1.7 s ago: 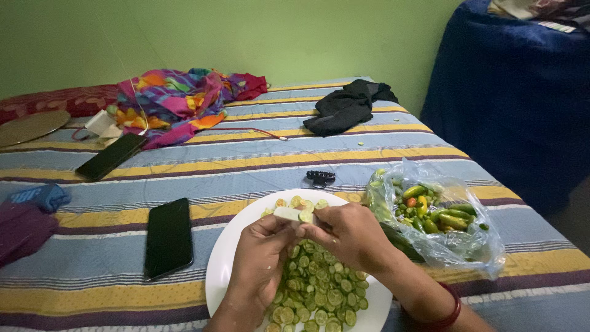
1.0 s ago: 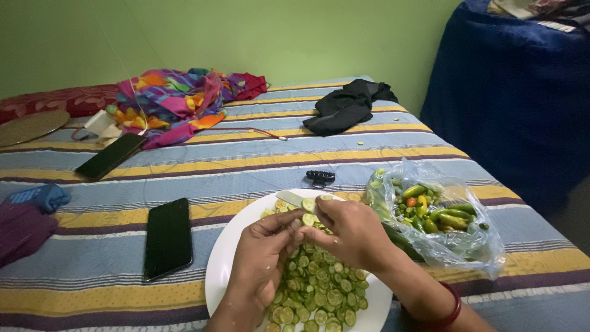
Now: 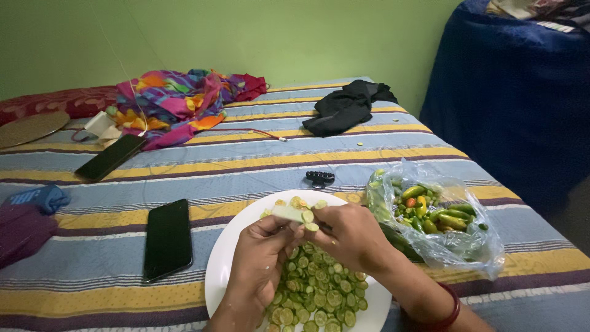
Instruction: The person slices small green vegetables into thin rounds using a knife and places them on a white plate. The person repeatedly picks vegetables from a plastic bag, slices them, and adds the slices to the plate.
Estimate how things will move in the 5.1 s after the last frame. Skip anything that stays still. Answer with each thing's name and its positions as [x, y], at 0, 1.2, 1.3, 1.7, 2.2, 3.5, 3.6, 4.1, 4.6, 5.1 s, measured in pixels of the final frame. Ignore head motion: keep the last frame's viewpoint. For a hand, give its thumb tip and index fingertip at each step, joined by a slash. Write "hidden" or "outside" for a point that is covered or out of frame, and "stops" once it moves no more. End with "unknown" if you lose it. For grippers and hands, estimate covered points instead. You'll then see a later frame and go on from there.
small knife with yellow-green handle: [297, 215] [297, 208] [298, 205] [296, 214] [295, 215] [298, 210] [300, 202] [307, 199] [324, 195] [313, 202]
small green ivy gourd: [298, 225] [300, 222] [302, 222] [298, 225] [297, 226] [299, 221] [296, 215] [285, 211] stops
left hand: [299, 225]/[303, 218] [293, 226]/[298, 217] [295, 229]/[301, 218] [299, 225]/[302, 219] [299, 224]/[302, 219] [294, 228]/[297, 218] [288, 220]/[293, 211] [280, 217]/[285, 204] [284, 224]/[298, 198] [286, 217]/[291, 208]
right hand: [305, 232]/[323, 229] [306, 237]/[326, 226] [311, 237]/[330, 225] [304, 234]/[325, 230] [307, 234]/[326, 232] [305, 237]/[324, 225] [305, 241]/[323, 220] [324, 211]/[316, 196] [336, 201]/[292, 177] [314, 217]/[323, 198]

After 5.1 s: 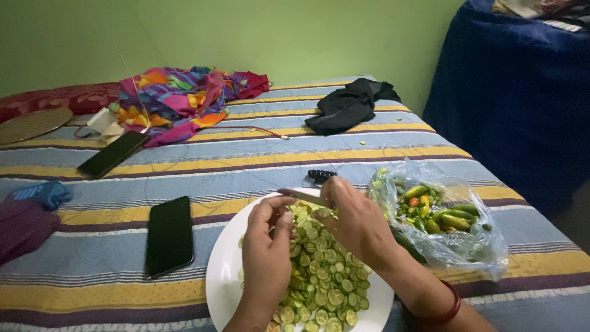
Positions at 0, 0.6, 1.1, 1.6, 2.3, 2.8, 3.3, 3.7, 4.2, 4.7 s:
small knife with yellow-green handle: [315, 200] [313, 195] [311, 205] [305, 212] [306, 212] [304, 212] [300, 216] [302, 208] [315, 197] [324, 226]
small green ivy gourd: [288, 211] [291, 210] [304, 218] [306, 222] [303, 221] [305, 223] [304, 223] [305, 221] hidden hidden
left hand: [288, 215]/[293, 207] [283, 208]/[292, 206] [295, 217]/[299, 212] [298, 221]/[302, 221] [296, 221]/[302, 214] [298, 226]/[303, 221] [299, 225]/[303, 221] [297, 223]/[300, 217] [281, 212]/[286, 204] [297, 217]/[296, 201]
right hand: [316, 215]/[326, 196] [318, 213]/[322, 201] [309, 228]/[324, 202] [308, 233]/[323, 219] [306, 232]/[326, 220] [306, 231]/[324, 218] [310, 228]/[323, 221] [309, 228]/[324, 213] [313, 213]/[333, 210] [315, 230]/[308, 215]

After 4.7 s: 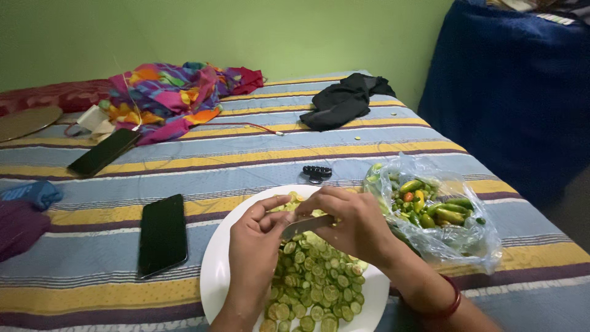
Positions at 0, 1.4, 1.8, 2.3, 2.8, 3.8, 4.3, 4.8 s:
small knife with yellow-green handle: [317, 222] [440, 190] [436, 190] [430, 187] [438, 186] hidden hidden [325, 183]
small green ivy gourd: hidden hidden hidden hidden hidden hidden [346, 184] [296, 215]
left hand: [290, 214]/[289, 197] [286, 219]/[285, 204] [287, 219]/[285, 204] [286, 219]/[285, 204] [288, 217]/[285, 204] [291, 222]/[289, 205] [313, 233]/[310, 203] [290, 211]/[304, 200]
right hand: [308, 227]/[301, 212] [448, 204]/[445, 193] [450, 208]/[445, 196] [437, 217]/[440, 205] [443, 215]/[445, 199] [436, 201]/[443, 195] [369, 191]/[366, 179] [317, 216]/[315, 205]

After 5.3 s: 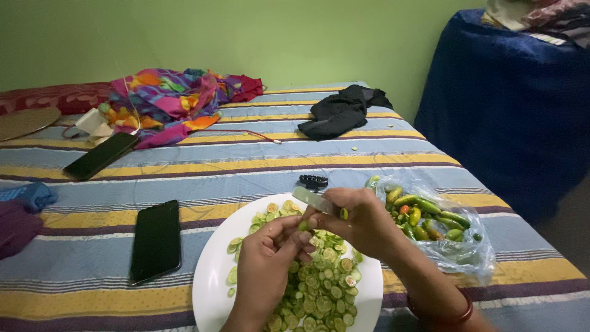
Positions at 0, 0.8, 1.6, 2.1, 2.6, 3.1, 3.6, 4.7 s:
small knife with yellow-green handle: [323, 204] [305, 190] [297, 212] [299, 211] [409, 158] [299, 207] [302, 215] [302, 210]
small green ivy gourd: [303, 227] [292, 217] [293, 224] [294, 222] [279, 218] [298, 224] stops
left hand: [305, 232]/[309, 216] [287, 226]/[290, 210] [292, 231]/[295, 221] [291, 225]/[298, 214] [283, 224]/[284, 205] [289, 219]/[301, 218] [292, 222]/[302, 226] [292, 224]/[302, 220]
right hand: [314, 222]/[311, 215] [308, 212]/[312, 200] [300, 226]/[316, 224] [305, 219]/[317, 220] [413, 172]/[421, 174] [299, 236]/[323, 222] [301, 234]/[323, 224] [298, 238]/[323, 221]

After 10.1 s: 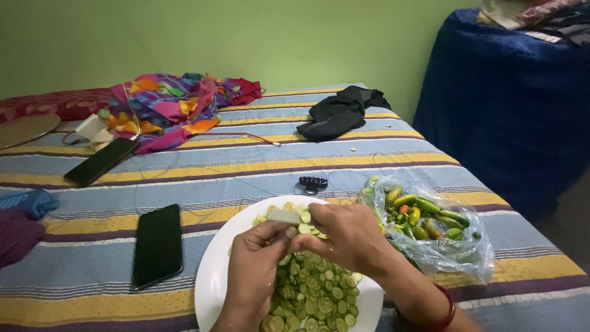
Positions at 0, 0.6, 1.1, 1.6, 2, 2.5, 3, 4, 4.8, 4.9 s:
small green ivy gourd: [299, 230] [297, 230] [297, 229] [292, 232] [284, 220] [291, 223] [291, 228] stops
left hand: [291, 231]/[300, 224] [290, 231]/[299, 223] [290, 231]/[300, 223] [290, 233]/[297, 222] [275, 223]/[279, 214] [282, 223]/[289, 217] [292, 230]/[296, 228] [290, 232]/[295, 227] [287, 227]/[292, 227] [286, 229]/[290, 221]
right hand: [295, 245]/[321, 227] [294, 244]/[320, 225] [296, 246]/[321, 227] [294, 246]/[320, 232] [303, 229]/[317, 216] [300, 237]/[319, 220] [297, 244]/[318, 227] [297, 244]/[319, 228] [303, 239]/[320, 228] [305, 219]/[319, 224]

